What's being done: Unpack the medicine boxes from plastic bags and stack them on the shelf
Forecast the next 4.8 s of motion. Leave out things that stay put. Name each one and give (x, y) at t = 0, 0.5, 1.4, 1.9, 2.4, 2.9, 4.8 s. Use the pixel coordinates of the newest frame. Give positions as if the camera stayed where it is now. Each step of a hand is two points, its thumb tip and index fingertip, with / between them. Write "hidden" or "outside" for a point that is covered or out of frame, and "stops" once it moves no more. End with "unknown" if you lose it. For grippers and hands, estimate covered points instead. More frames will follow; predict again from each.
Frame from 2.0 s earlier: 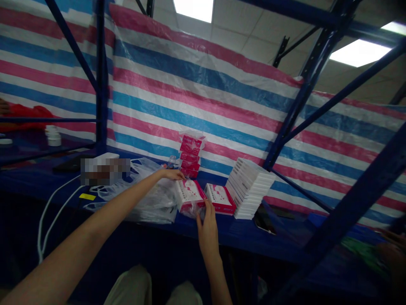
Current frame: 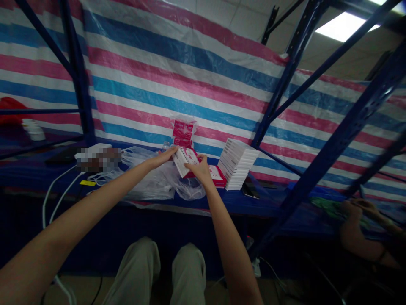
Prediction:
bunch of pink and white medicine boxes: (187, 161) (211, 165) (213, 168) (212, 168) (214, 174) stops
translucent plastic bag: (190, 187) (190, 187) (193, 186) (188, 176) (187, 167) (184, 167) (168, 165)
left hand: (179, 146)/(184, 150) (213, 176)/(211, 159) (197, 195)/(197, 193) (189, 176)/(190, 177) (190, 153)/(189, 153) (192, 151)/(193, 147) (131, 120)/(136, 120)
right hand: (186, 164)/(198, 156) (207, 165)/(215, 159) (206, 166)/(211, 161) (208, 167)/(211, 162) (209, 167)/(212, 161) (203, 173)/(208, 168) (206, 155)/(211, 157)

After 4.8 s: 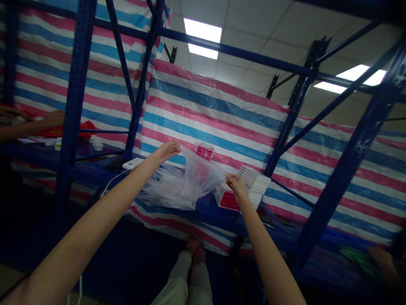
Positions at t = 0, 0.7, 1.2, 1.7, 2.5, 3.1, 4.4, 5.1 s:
translucent plastic bag: (200, 175) (211, 184) (211, 185) (212, 180) (220, 188) (203, 170) (177, 189) (174, 193)
left hand: (178, 143)/(181, 143) (211, 180)/(212, 184) unknown
right hand: (226, 173)/(230, 176) (230, 185)/(233, 177) (221, 185)/(221, 181) (242, 173)/(241, 176) (229, 151)/(230, 150) (211, 146)/(212, 149) (196, 187)/(200, 181) (196, 188)/(199, 180)

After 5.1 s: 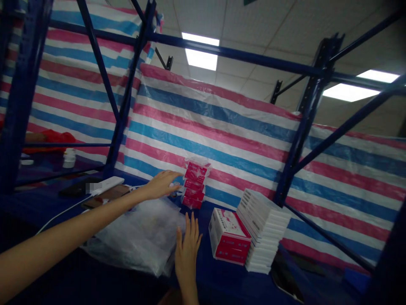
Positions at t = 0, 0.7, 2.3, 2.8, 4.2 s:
bunch of pink and white medicine boxes: (197, 172) (200, 172) (190, 186) (193, 190) (146, 232)
translucent plastic bag: (198, 164) (201, 167) (189, 184) (193, 187) (144, 232)
left hand: (181, 187)/(184, 176) (207, 172)/(189, 159) (188, 185)/(183, 172) (183, 203)/(185, 172) (142, 217)/(145, 215)

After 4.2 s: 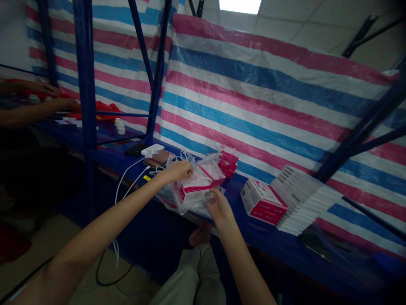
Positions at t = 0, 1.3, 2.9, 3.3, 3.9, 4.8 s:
left hand: (191, 176)/(192, 175) (185, 170)/(188, 168) (174, 198)/(177, 196) (179, 188)/(177, 180) (174, 176)/(171, 178) (184, 192)/(181, 177)
right hand: (210, 188)/(212, 185) (204, 174)/(200, 171) (214, 192)/(211, 187) (212, 185)/(207, 178) (206, 188)/(203, 183) (192, 194)/(184, 172)

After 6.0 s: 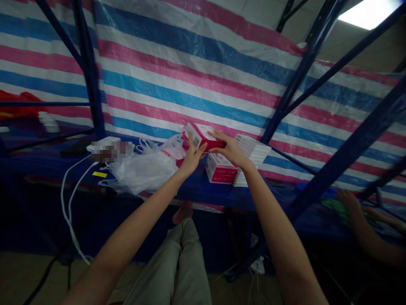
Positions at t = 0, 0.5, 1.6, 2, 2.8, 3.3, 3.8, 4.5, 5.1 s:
bunch of pink and white medicine boxes: (205, 138) (224, 155) (224, 158) (225, 159) (230, 158) stops
translucent plastic bag: (143, 170) (143, 170) (143, 170) (143, 170) (138, 170) (134, 157) (143, 189) (175, 174) (185, 193)
left hand: (206, 142)/(188, 129) (222, 164)/(214, 150) (222, 165)/(214, 153) (221, 165)/(214, 154) (161, 172)/(159, 171) (161, 148)/(161, 131) unknown
right hand: (212, 149)/(210, 131) (230, 162)/(224, 153) (231, 160)/(225, 152) (231, 161)/(224, 152) (195, 178)/(189, 179) (175, 159)/(181, 145) (200, 153)/(197, 149) (219, 156)/(219, 158) (205, 151)/(204, 159)

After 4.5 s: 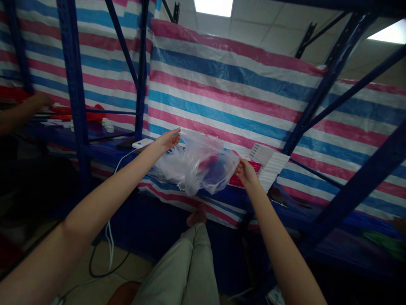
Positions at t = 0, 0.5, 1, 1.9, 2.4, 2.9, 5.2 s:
translucent plastic bag: (204, 163) (212, 178) (213, 170) (206, 170) (211, 164) (205, 184) (181, 164)
left hand: (181, 129)/(183, 131) (211, 212)/(209, 187) (217, 172)/(218, 170) (207, 156)/(210, 157) (195, 157)/(202, 153) (206, 153)/(208, 136) (173, 186)/(188, 163)
right hand: (238, 158)/(238, 160) (225, 154)/(224, 161) (231, 154)/(230, 149) (216, 157)/(213, 154) (233, 151)/(228, 150) (235, 157)/(226, 156) unknown

